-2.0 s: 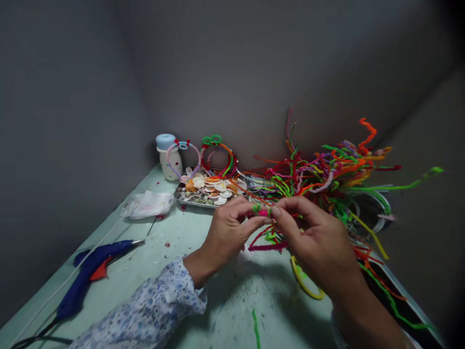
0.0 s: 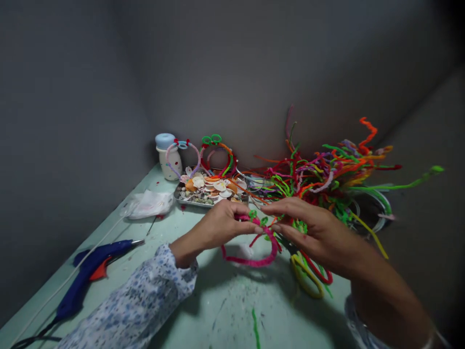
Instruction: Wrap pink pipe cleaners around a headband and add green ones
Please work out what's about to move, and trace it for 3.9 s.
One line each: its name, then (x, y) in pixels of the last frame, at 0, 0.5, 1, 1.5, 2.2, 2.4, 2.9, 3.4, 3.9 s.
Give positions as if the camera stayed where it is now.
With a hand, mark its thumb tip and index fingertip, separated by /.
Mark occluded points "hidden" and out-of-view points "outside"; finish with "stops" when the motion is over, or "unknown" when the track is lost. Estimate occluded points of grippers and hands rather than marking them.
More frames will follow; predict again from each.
left hand: (264, 230)/(257, 234) (265, 230)/(258, 236) (260, 224)/(257, 228) (260, 221)/(260, 219) (255, 207)/(254, 216) (256, 209)/(255, 216) (254, 209)/(254, 213) (252, 206)/(243, 215) (252, 208)/(243, 217)
right hand: (278, 224)/(263, 210) (272, 226)/(267, 231) (268, 215)/(264, 220) (264, 213)/(257, 213) (260, 216)/(255, 221) (260, 216)/(256, 222) (260, 213)/(254, 215) (254, 214)/(254, 213) (252, 214)/(254, 216)

